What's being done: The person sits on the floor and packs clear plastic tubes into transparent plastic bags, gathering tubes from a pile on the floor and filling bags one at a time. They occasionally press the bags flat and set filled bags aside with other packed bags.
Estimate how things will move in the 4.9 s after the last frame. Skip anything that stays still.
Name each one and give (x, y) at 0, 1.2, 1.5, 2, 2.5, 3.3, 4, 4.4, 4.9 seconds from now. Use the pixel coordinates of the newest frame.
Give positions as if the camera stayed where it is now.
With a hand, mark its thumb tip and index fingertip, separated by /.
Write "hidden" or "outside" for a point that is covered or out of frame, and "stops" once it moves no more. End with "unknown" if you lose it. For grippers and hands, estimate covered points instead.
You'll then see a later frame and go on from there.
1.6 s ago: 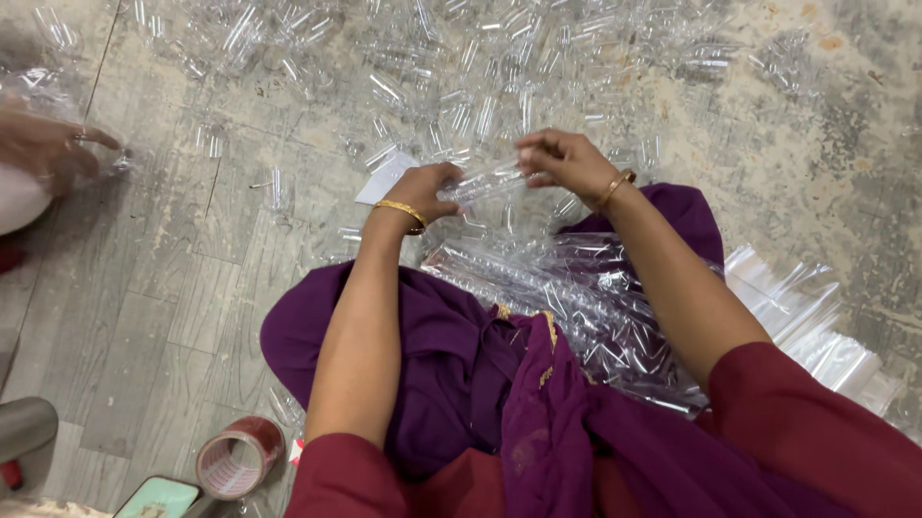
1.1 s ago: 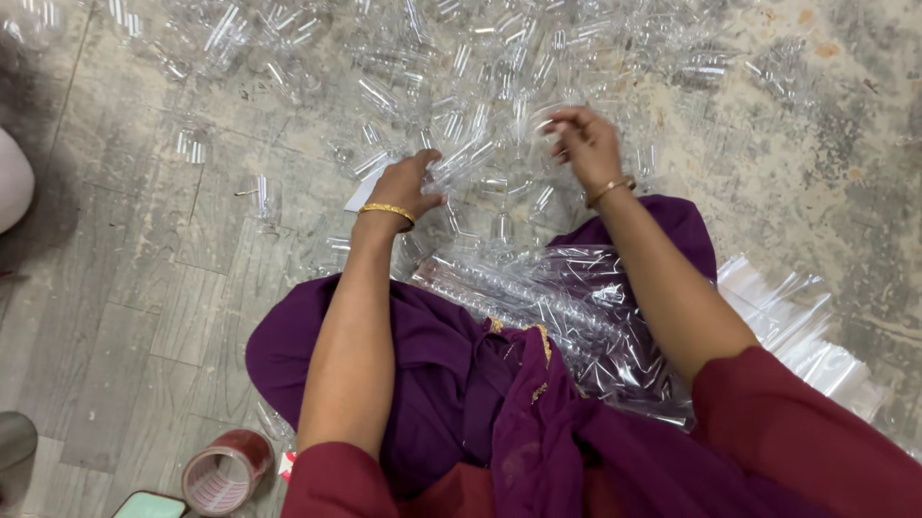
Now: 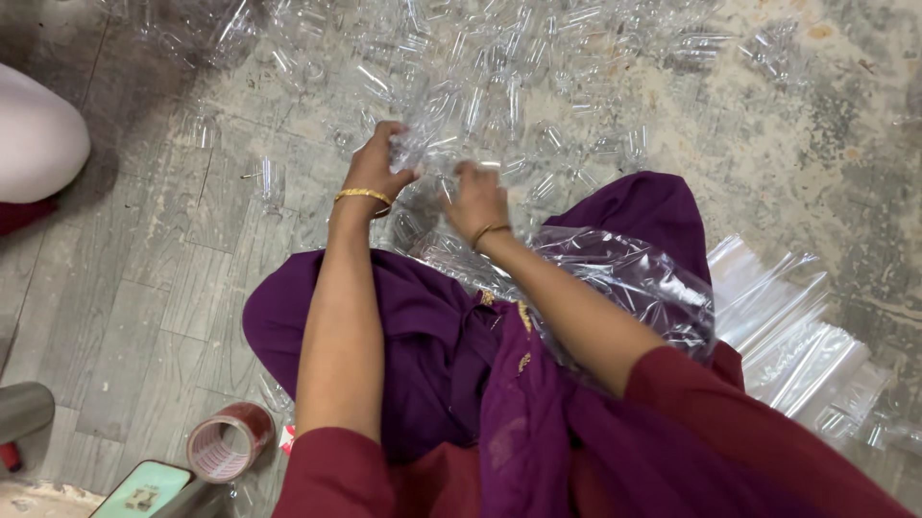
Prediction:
stack of clear plastic tubes: (421, 132) (478, 177) (504, 168) (500, 168) (465, 107) (429, 57) (410, 73) (475, 62) (473, 64)
left hand: (416, 178)/(401, 132) (423, 207)/(446, 169) (434, 213)/(451, 171) (442, 208)/(458, 161) (446, 177)/(437, 125) (457, 144)/(434, 102) (447, 129)/(422, 83) (473, 174)/(454, 97) (477, 175)/(450, 99)
right hand: (445, 190)/(458, 165) (557, 157)/(569, 132) (550, 158)/(566, 134) (550, 155)/(552, 133) (569, 180)/(577, 149) (542, 188)/(539, 161) (466, 200)/(487, 144) (480, 162)/(502, 105) (485, 179)/(478, 130)

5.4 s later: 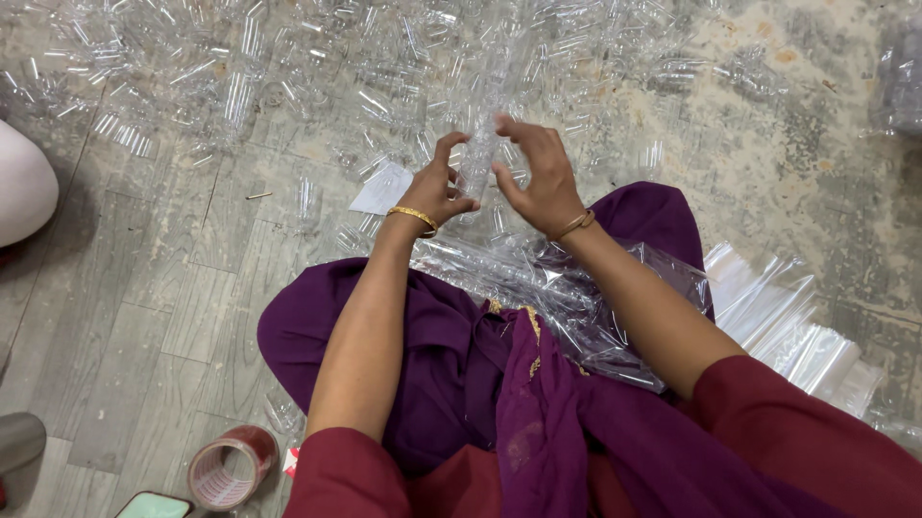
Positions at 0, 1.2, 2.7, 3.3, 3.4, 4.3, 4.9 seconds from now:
stack of clear plastic tubes: (488, 108) (539, 69) (544, 276) hidden hidden hidden hidden
stack of clear plastic tubes: hidden hidden hidden hidden hidden (519, 206) (475, 186)
transparent plastic bag of tubes: (562, 298) (562, 298) (583, 298) (568, 286) stops
left hand: (478, 209)/(463, 136) (536, 186)/(528, 119) (776, 388)/(773, 376) (446, 201)/(456, 187) (446, 196)/(451, 182) (517, 242)/(514, 181) (493, 205)/(467, 163)
right hand: (499, 166)/(502, 122) (546, 194)/(548, 144) (591, 318)/(591, 283) (652, 216)/(646, 198) (568, 228)/(557, 212) (524, 200)/(526, 194) (606, 12)/(614, 7)

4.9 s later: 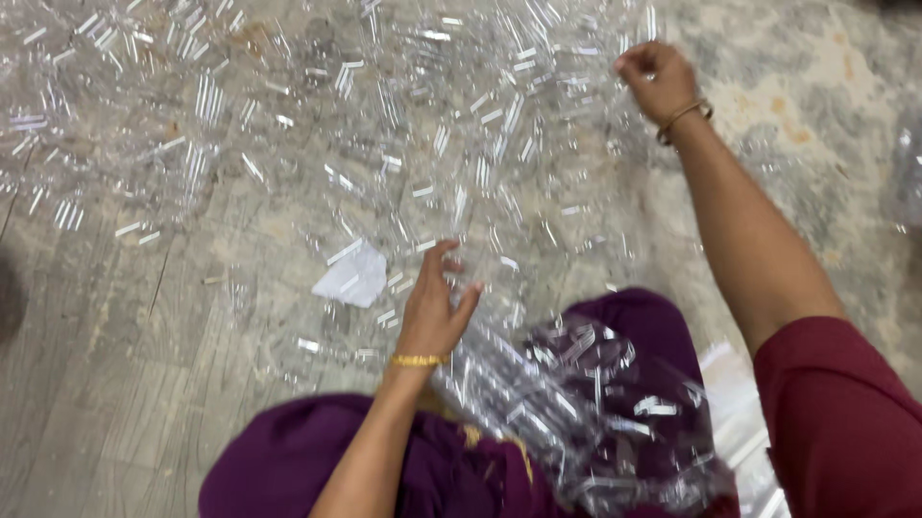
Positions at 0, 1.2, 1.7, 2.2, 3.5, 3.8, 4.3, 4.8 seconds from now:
stack of clear plastic tubes: (461, 266) (447, 274) (462, 271) (474, 264) (469, 252) (456, 247) (476, 253) (456, 237)
left hand: (479, 288)/(453, 241) (465, 288)/(444, 240) (477, 295)/(458, 237) (483, 273)/(472, 236) (456, 286)/(444, 242) (440, 277)/(431, 234) (431, 285)/(443, 245) (416, 272)/(422, 231)
right hand: (610, 66)/(619, 59) (652, 147)/(676, 115) (530, 246)/(519, 205) (512, 258)/(470, 229) (512, 222)/(505, 209) (527, 253)/(520, 229) (524, 231)/(513, 219) (507, 268)/(504, 229)

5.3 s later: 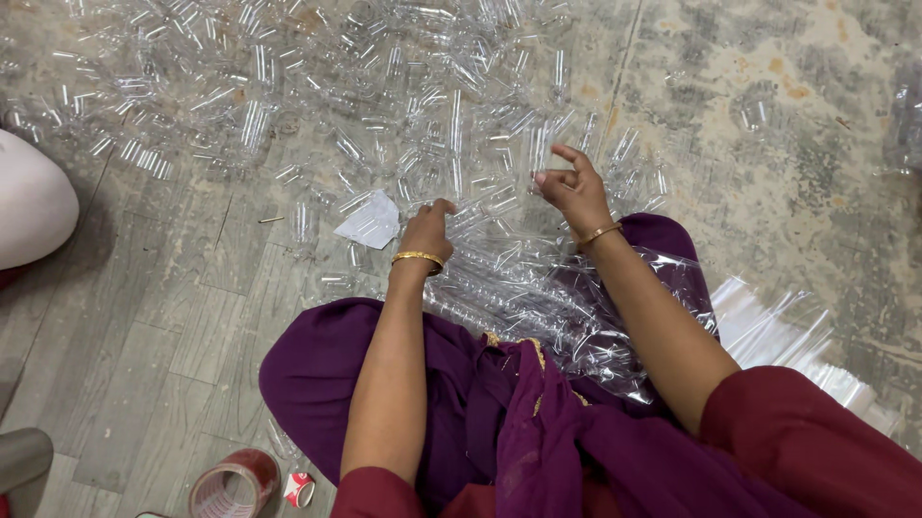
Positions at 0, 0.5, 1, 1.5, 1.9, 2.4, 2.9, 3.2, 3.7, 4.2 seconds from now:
stack of clear plastic tubes: (490, 199) (498, 191) (520, 177) (501, 169) (502, 166) (520, 169) (539, 158) (464, 107) (447, 121) (446, 120)
left hand: (437, 243)/(450, 209) (471, 243)/(467, 203) (462, 242)/(465, 201) (442, 237)/(443, 199) (435, 239)/(440, 202) (440, 239)/(449, 201) (464, 242)/(464, 202) (467, 206)/(449, 160) (483, 203)/(463, 159) (481, 190)/(470, 166)
right hand: (539, 177)/(553, 147) (543, 173)/(555, 153) (576, 148)/(581, 127) (542, 177)/(546, 137) (541, 191)/(528, 145) (598, 121)/(623, 96) (608, 113)/(659, 83) (534, 225)/(535, 164) (499, 237)/(497, 193) (487, 231)/(497, 192)

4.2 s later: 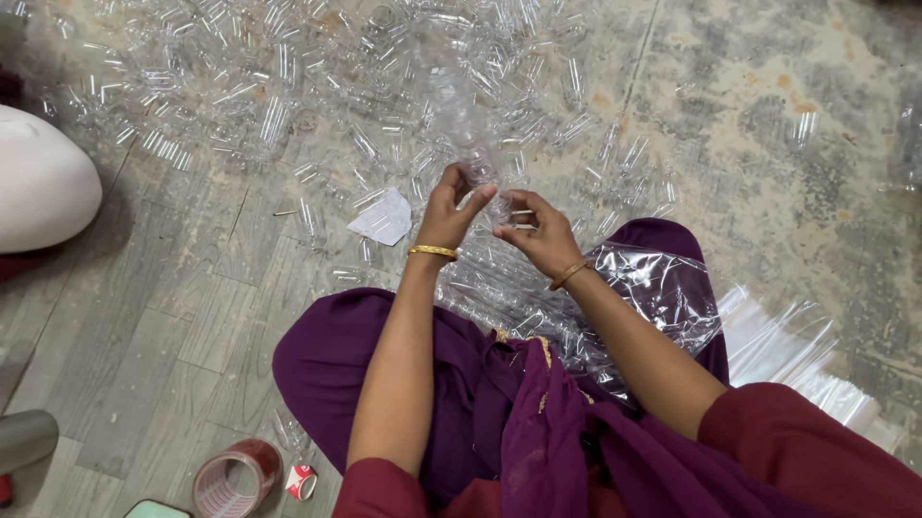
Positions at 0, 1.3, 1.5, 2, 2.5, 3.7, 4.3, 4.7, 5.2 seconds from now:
stack of clear plastic tubes: (461, 122) (428, 94) (435, 102) (444, 125) (483, 112) (533, 167) (537, 172) (546, 166) (562, 142)
left hand: (493, 192)/(483, 169) (476, 178)/(466, 157) (479, 180)/(466, 163) (498, 193)/(474, 167) (505, 210)/(481, 155) (494, 243)/(492, 191) (488, 242)/(494, 191) stops
right hand: (497, 233)/(508, 195) (498, 235)/(498, 208) (498, 231)/(503, 202) (507, 218)/(513, 178) (515, 209)/(511, 178) (571, 130)/(580, 124) (569, 155)/(589, 126) (566, 163)/(582, 133) (548, 150)/(557, 133)

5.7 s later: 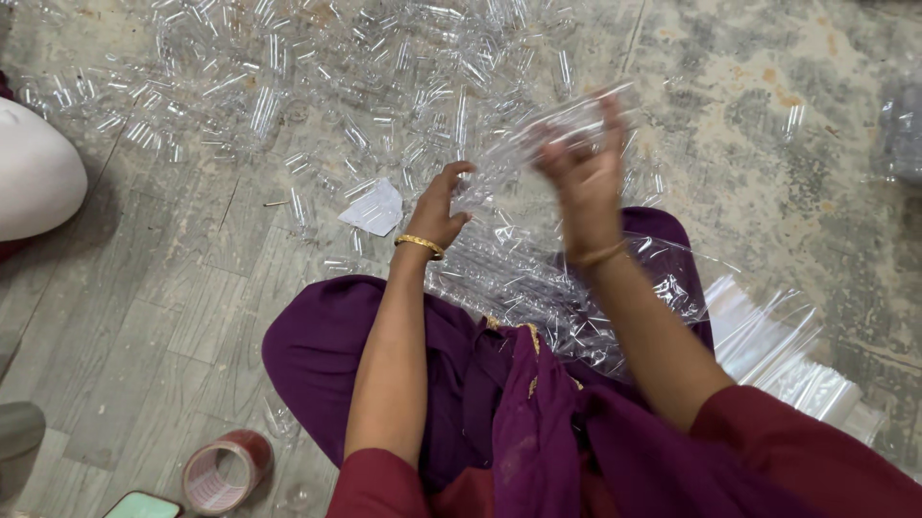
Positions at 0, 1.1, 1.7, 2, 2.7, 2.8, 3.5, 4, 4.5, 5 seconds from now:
stack of clear plastic tubes: (540, 141) (492, 116) (450, 119) (475, 114) (481, 107) (482, 108) (487, 106) (482, 109) (485, 113) (491, 115)
left hand: (472, 214)/(472, 172) (483, 203)/(464, 150) (484, 191)/(460, 145) (497, 201)/(473, 150) (492, 199)/(463, 137) (489, 199)/(463, 140) (489, 191)/(466, 154) (484, 188)/(458, 160) (491, 186)/(459, 167) (489, 190)/(458, 170)
right hand: (540, 157)/(589, 103) (556, 236)/(545, 217) (488, 230)/(497, 195) (494, 217)/(500, 187) (494, 208)/(489, 168) (492, 211)/(485, 169) (489, 212)/(482, 177) (486, 216)/(471, 184) (493, 214)/(470, 183) (496, 218)/(476, 191)

